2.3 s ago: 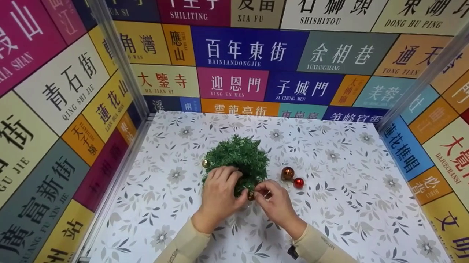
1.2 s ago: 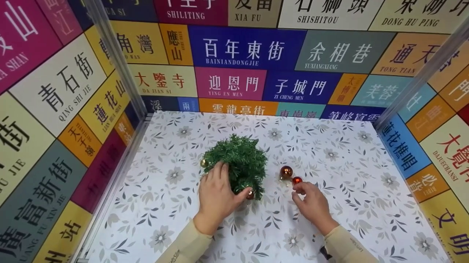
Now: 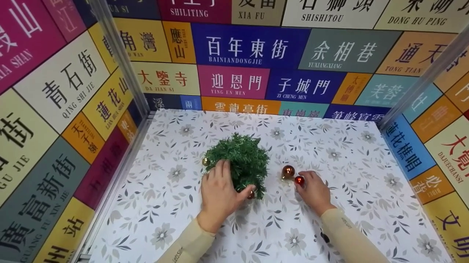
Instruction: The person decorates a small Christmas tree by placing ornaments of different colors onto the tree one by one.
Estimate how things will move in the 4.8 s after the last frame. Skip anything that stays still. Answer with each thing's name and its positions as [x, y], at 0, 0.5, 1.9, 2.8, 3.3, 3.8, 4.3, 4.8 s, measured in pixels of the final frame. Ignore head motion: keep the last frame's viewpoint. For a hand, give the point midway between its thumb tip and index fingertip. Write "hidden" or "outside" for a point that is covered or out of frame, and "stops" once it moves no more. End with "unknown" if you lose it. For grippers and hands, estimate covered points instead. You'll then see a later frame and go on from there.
left hand: [244, 169] [243, 169] [237, 173] [231, 172] [228, 172] stops

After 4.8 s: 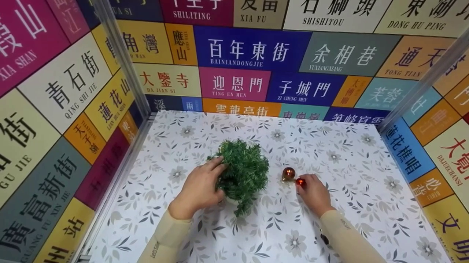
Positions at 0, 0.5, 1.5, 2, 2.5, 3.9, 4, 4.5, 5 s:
shiny red ball ornament: [300, 183] [301, 182] [302, 183] [289, 188] [276, 196] [261, 206] [260, 206] hidden hidden
left hand: [227, 173] [229, 173] [230, 174] [232, 174] [235, 174] [252, 195] stops
right hand: [303, 178] [303, 178] [304, 180] [292, 185] [280, 193] [266, 202] [265, 203] [265, 201] [256, 202]

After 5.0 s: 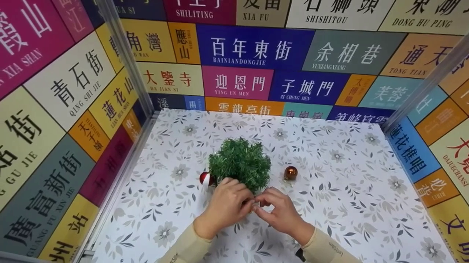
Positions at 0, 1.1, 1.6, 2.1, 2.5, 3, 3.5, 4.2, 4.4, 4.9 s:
left hand: [257, 195] [251, 188] stops
right hand: [258, 200] [260, 194] stops

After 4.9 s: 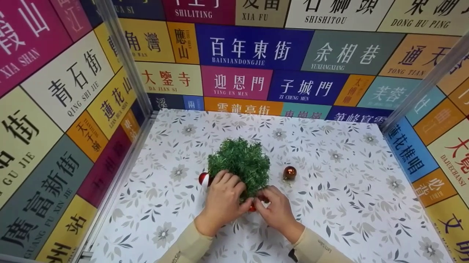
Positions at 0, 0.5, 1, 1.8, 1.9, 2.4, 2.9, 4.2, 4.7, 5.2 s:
shiny red ball ornament: [252, 207] [225, 211] stops
left hand: [251, 190] [247, 184] [247, 178] [245, 177] [245, 176] [245, 176] [246, 176] [241, 177] [238, 177] [236, 176]
right hand: [261, 195] [271, 195] [280, 194] [293, 187] [296, 185] [300, 168] [292, 167] stops

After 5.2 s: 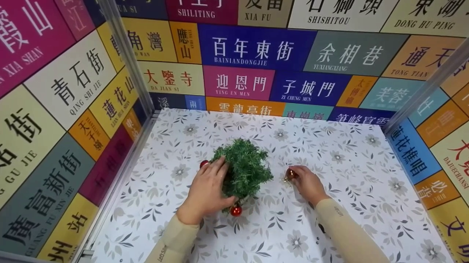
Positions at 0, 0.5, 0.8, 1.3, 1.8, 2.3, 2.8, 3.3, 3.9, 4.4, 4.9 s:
large bronze ball ornament: [292, 174] [292, 174] [292, 174] [292, 173] [292, 174] [292, 174] [293, 173] [290, 180] [278, 190] [271, 195] [264, 199]
left hand: [237, 176] [235, 177] [234, 177] [233, 176] [233, 176] [233, 176] [232, 176] [233, 176] [237, 175] [243, 180] [254, 199]
right hand: [296, 170] [296, 170] [295, 170] [295, 169] [295, 170] [297, 169] [298, 169] [295, 177] [283, 186] [276, 191] [270, 195]

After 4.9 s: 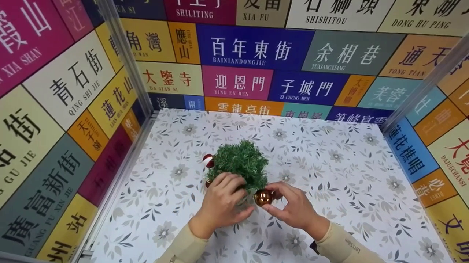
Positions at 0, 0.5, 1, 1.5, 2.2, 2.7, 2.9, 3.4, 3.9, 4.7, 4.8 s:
large bronze ball ornament: [263, 197] [263, 199] [262, 200] [259, 203] [255, 205] [253, 207] [252, 207] [251, 201] [249, 197] stops
left hand: [253, 198] [256, 200] [252, 195] [251, 195] [251, 192] [254, 191] [251, 193] [247, 192] stops
right hand: [269, 194] [269, 195] [269, 196] [266, 198] [258, 197] [259, 196] [260, 195] [258, 191] [257, 188] stops

